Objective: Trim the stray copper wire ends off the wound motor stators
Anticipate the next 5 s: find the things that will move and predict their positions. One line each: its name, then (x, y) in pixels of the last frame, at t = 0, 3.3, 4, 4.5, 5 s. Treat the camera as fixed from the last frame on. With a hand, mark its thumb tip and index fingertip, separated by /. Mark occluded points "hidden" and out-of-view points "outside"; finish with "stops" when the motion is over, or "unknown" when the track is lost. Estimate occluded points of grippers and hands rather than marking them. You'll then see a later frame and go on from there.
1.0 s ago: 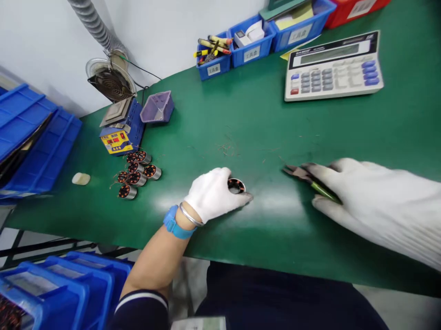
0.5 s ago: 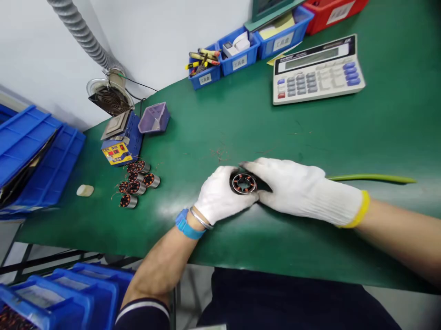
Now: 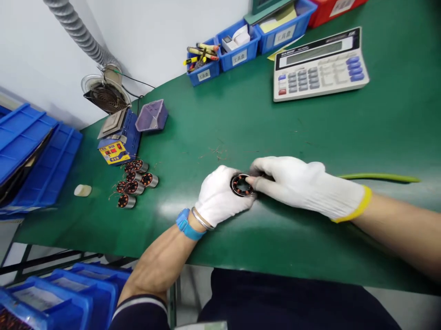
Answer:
copper-wound motor stator: (242, 185) (254, 195) (250, 193) (247, 197) (246, 201)
left hand: (292, 189)/(283, 176) (306, 198)/(281, 191) (307, 198)/(278, 187) (282, 180)/(282, 182) (284, 173)/(279, 174)

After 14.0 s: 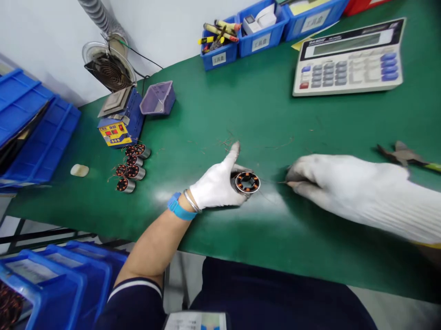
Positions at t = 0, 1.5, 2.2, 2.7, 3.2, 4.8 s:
copper-wound motor stator: (247, 182) (251, 183) (258, 189) (261, 189) (262, 187) (263, 196)
left hand: (288, 192)/(279, 139) (270, 174)/(266, 161) (304, 188)/(301, 181) (301, 185)/(300, 184) (300, 185)/(301, 184) (301, 170)/(282, 184)

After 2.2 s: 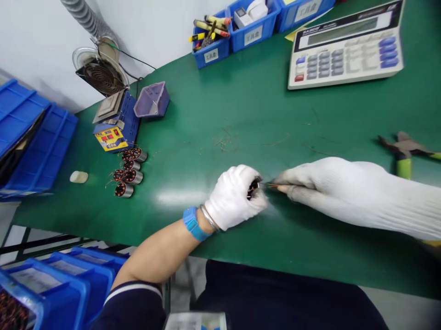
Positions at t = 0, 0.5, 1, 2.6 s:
copper-wound motor stator: (256, 190) (259, 190) (260, 189) (259, 198)
left hand: (302, 187)/(299, 180) (299, 184)/(298, 183) (298, 184)/(299, 184) (295, 171)/(278, 185)

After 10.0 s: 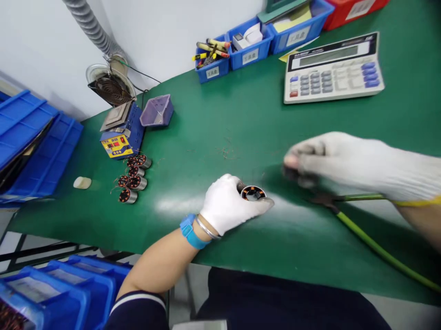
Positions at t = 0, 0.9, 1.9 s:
copper-wound motor stator: (253, 194) (248, 198) (244, 197)
left hand: (312, 196)/(282, 193) (263, 151)/(259, 160) (257, 150)/(252, 156)
right hand: (310, 162)/(322, 170) (285, 200)/(283, 186) (285, 198)/(282, 185)

